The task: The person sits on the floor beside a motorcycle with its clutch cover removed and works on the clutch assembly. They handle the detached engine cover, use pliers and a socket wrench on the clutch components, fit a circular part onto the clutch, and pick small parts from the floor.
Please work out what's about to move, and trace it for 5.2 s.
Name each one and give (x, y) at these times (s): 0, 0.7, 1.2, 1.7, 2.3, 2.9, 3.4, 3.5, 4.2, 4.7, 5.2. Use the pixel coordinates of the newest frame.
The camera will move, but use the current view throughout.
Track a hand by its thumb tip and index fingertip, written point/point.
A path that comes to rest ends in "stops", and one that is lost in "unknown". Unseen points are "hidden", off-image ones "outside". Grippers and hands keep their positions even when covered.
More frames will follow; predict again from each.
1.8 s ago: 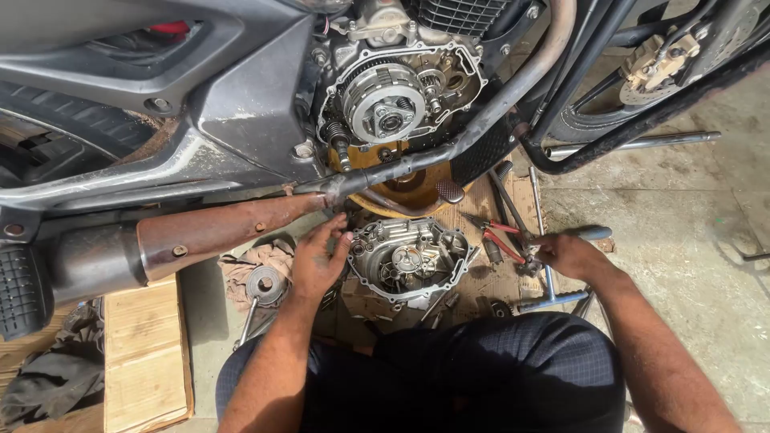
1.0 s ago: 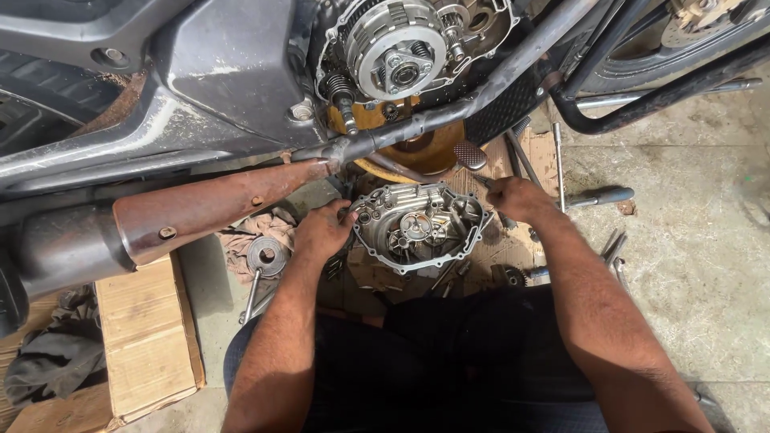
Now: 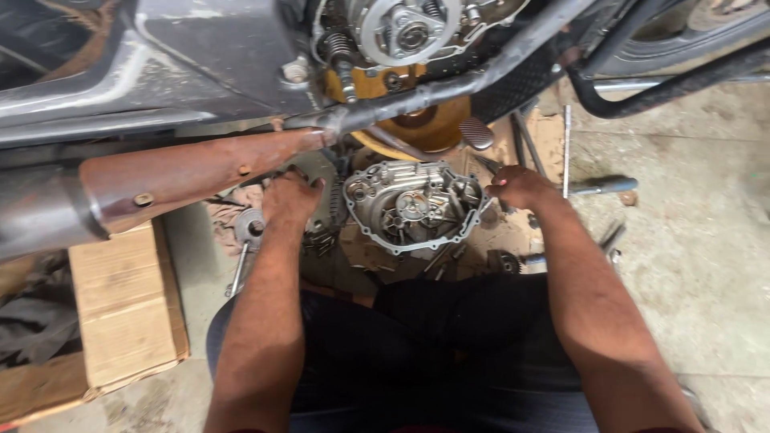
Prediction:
silver engine clutch cover: (416, 207) (382, 214) (391, 210) (441, 198) (363, 236) (366, 233) (414, 234) (414, 228) stops
small rectangular filter screen: hidden hidden hidden hidden (423, 211) (457, 198) (490, 89) (463, 82) (451, 82) (454, 79) hidden
left hand: (323, 182)/(297, 178) (324, 208)/(322, 212) (340, 213)/(338, 215) (387, 203)/(382, 201) (301, 210)/(297, 190) (313, 214)/(311, 208) (357, 219)/(358, 215) (360, 218)/(364, 212) (356, 211)/(353, 210) (359, 211)/(338, 203) (363, 216)/(338, 204)
right hand: (485, 189)/(495, 181) (446, 223)/(453, 219) (453, 209)/(456, 198) (493, 189)/(499, 195) (442, 212)/(447, 212) (454, 201)/(464, 205) (502, 96)/(509, 84) (471, 88)/(479, 77) (457, 84)/(455, 85) (447, 78)/(465, 71) (452, 75)/(461, 86)

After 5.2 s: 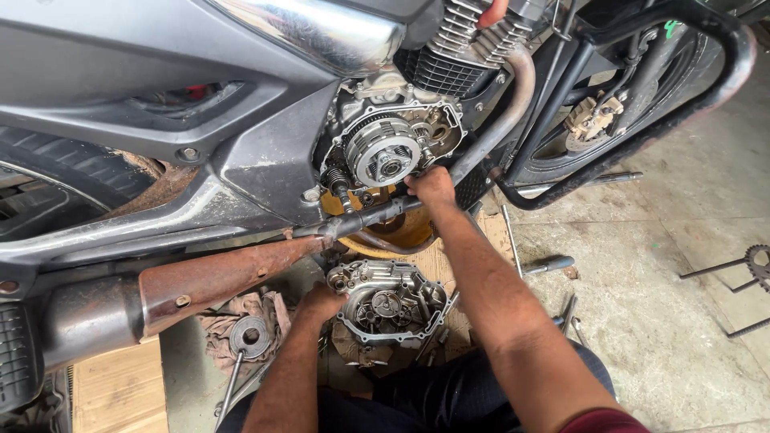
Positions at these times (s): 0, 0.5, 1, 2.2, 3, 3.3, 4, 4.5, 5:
silver engine clutch cover: (389, 301) (386, 299) (379, 289) (432, 267) (422, 271) (425, 267) (428, 269) (424, 266) (415, 255)
pink rag: (244, 325) (244, 325) (244, 325) (244, 325) (244, 325) (243, 304) (260, 295) (198, 330) (218, 310)
grey metal disc with centre hole: (250, 336) (250, 336) (250, 336) (250, 336) (250, 336) (249, 327) (245, 307) hidden hidden
left hand: (347, 296)/(321, 290) (345, 294)/(310, 277) (313, 286)/(283, 279) (403, 291)/(400, 295) (386, 285)/(384, 287) (295, 270)/(289, 271) (279, 321)/(251, 278) (164, 307)/(158, 303) (225, 308)/(166, 302)
right hand: (406, 178)/(414, 184) (480, 247)/(485, 246) (449, 276)/(446, 268) (467, 253)/(473, 240) (461, 261)/(467, 240) (460, 262)/(469, 241) (472, 269)/(475, 245) (470, 258)/(476, 238) (427, 291)/(429, 289)

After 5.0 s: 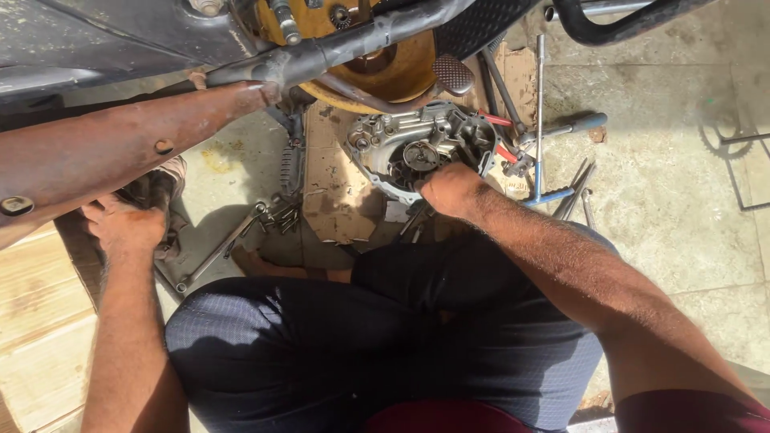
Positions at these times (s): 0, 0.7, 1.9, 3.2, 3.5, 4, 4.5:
silver engine clutch cover: (421, 149) (443, 166) stops
small black gear: (486, 228) (486, 228) outside (439, 8) (441, 3) (444, 1) outside
left hand: (169, 196)/(87, 184) (155, 325)/(82, 296) (335, 219)/(317, 185) (340, 219)/(324, 189) stops
right hand: (432, 197)/(435, 193) (543, 231)/(537, 212) (464, 3)/outside outside outside outside outside

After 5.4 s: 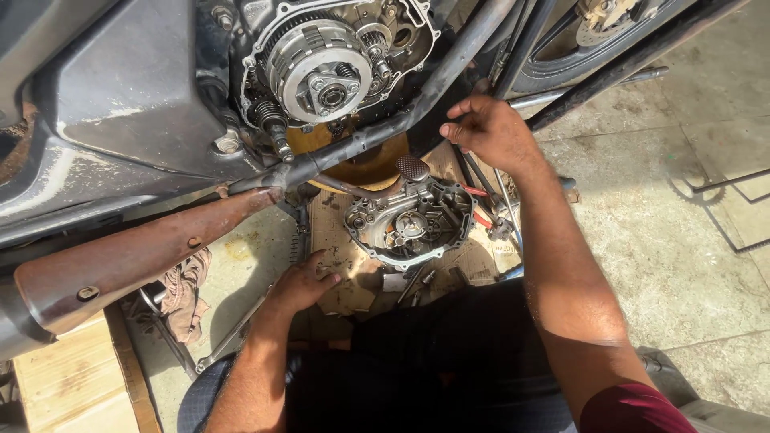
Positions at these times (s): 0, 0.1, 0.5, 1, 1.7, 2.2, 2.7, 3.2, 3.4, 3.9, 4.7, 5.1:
silver engine clutch cover: (409, 223) (409, 223) (409, 223) (409, 223) (409, 223) (409, 223) (409, 223) (409, 223) (409, 223) (396, 217) (414, 202) (419, 218)
small black gear: hidden hidden hidden (378, 95) (491, 238) (480, 246) stops
left hand: (339, 275)/(322, 248) (339, 274)/(321, 247) (334, 274)/(318, 246) (333, 274)/(315, 250) (342, 270)/(323, 244) (339, 274)/(320, 250) (323, 263)/(302, 238) (388, 307)/(377, 285) (374, 293)/(361, 275) (370, 274)/(349, 262) (319, 248)/(294, 235) (323, 251)/(302, 235)
right hand: (442, 132)/(453, 118) (429, 132)/(441, 112) (358, 115)/(398, 58) (363, 106)/(398, 71) (493, 253)/(491, 218) (512, 193)/(520, 181) (527, 215)/(526, 206) (476, 216)/(475, 195) (441, 258)/(435, 231) (406, 245)/(417, 253) (413, 239)/(412, 228) (447, 226)/(451, 196)

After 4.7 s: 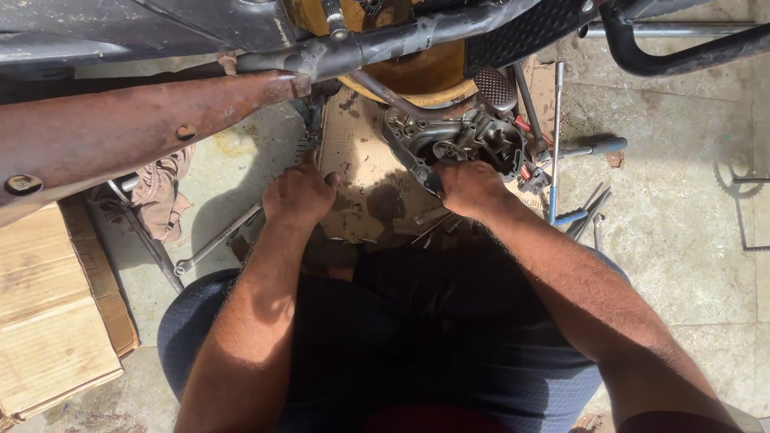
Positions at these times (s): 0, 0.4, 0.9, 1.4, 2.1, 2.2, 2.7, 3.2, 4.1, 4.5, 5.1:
silver engine clutch cover: (457, 147) (459, 183) stops
round metal rotor cap: hidden hidden (677, 323) (580, 280) (639, 274) (654, 248) (423, 206) (417, 190) outside outside outside
thin yellow gasket ring: hidden hidden hidden hidden (639, 274) (655, 248) (426, 206) (416, 188) outside outside outside
left hand: (335, 177)/(307, 153) (339, 181)/(316, 155) (287, 170)/(263, 138) (324, 280)/(300, 220) (433, 293)/(429, 240) (453, 285)/(452, 233) (427, 223)/(430, 194) (403, 200)/(409, 160) (410, 194)/(374, 125) (414, 200)/(381, 132) (416, 203)/(386, 137)
right hand: (442, 190)/(443, 176) (505, 192)/(518, 154) outside (604, 283)/(581, 289) (628, 304)/(634, 289) (647, 279)/(657, 266) (453, 253)/(449, 206) (395, 233)/(413, 191) (502, 23)/outside (477, 19)/outside (474, 15)/outside

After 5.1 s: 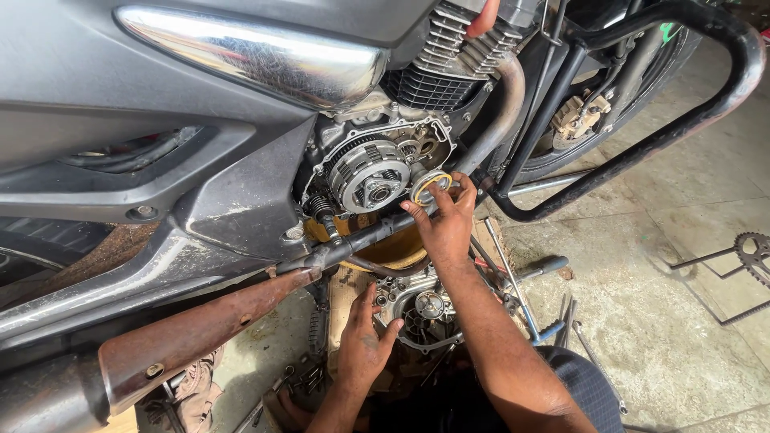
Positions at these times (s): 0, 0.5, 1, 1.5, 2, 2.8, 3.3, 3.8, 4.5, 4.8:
round metal rotor cap: (432, 189) (431, 193) (419, 196) (418, 190) (421, 191) (412, 191) (414, 192) (419, 186) hidden hidden
thin yellow gasket ring: (433, 190) (433, 200) (421, 202) (415, 203) (420, 203) (417, 204) (391, 256) (365, 308) (361, 302) (365, 301)
left hand: (403, 322)/(369, 282) (401, 323)/(372, 286) (407, 232)/(398, 208) (399, 217)/(391, 196) (407, 214)/(408, 197) (408, 213)/(412, 206) (411, 223)/(414, 220) (345, 313)/(348, 310) (345, 300)/(350, 298) (352, 299)/(354, 297)
right hand: (403, 207)/(428, 188) (401, 210)/(423, 195) (407, 220)/(419, 193) (408, 217)/(418, 195) (400, 220)/(417, 195) (419, 214)/(416, 204) (417, 197)/(416, 176) (419, 182)/(417, 166) (447, 153)/(427, 159) (441, 150)/(427, 165)

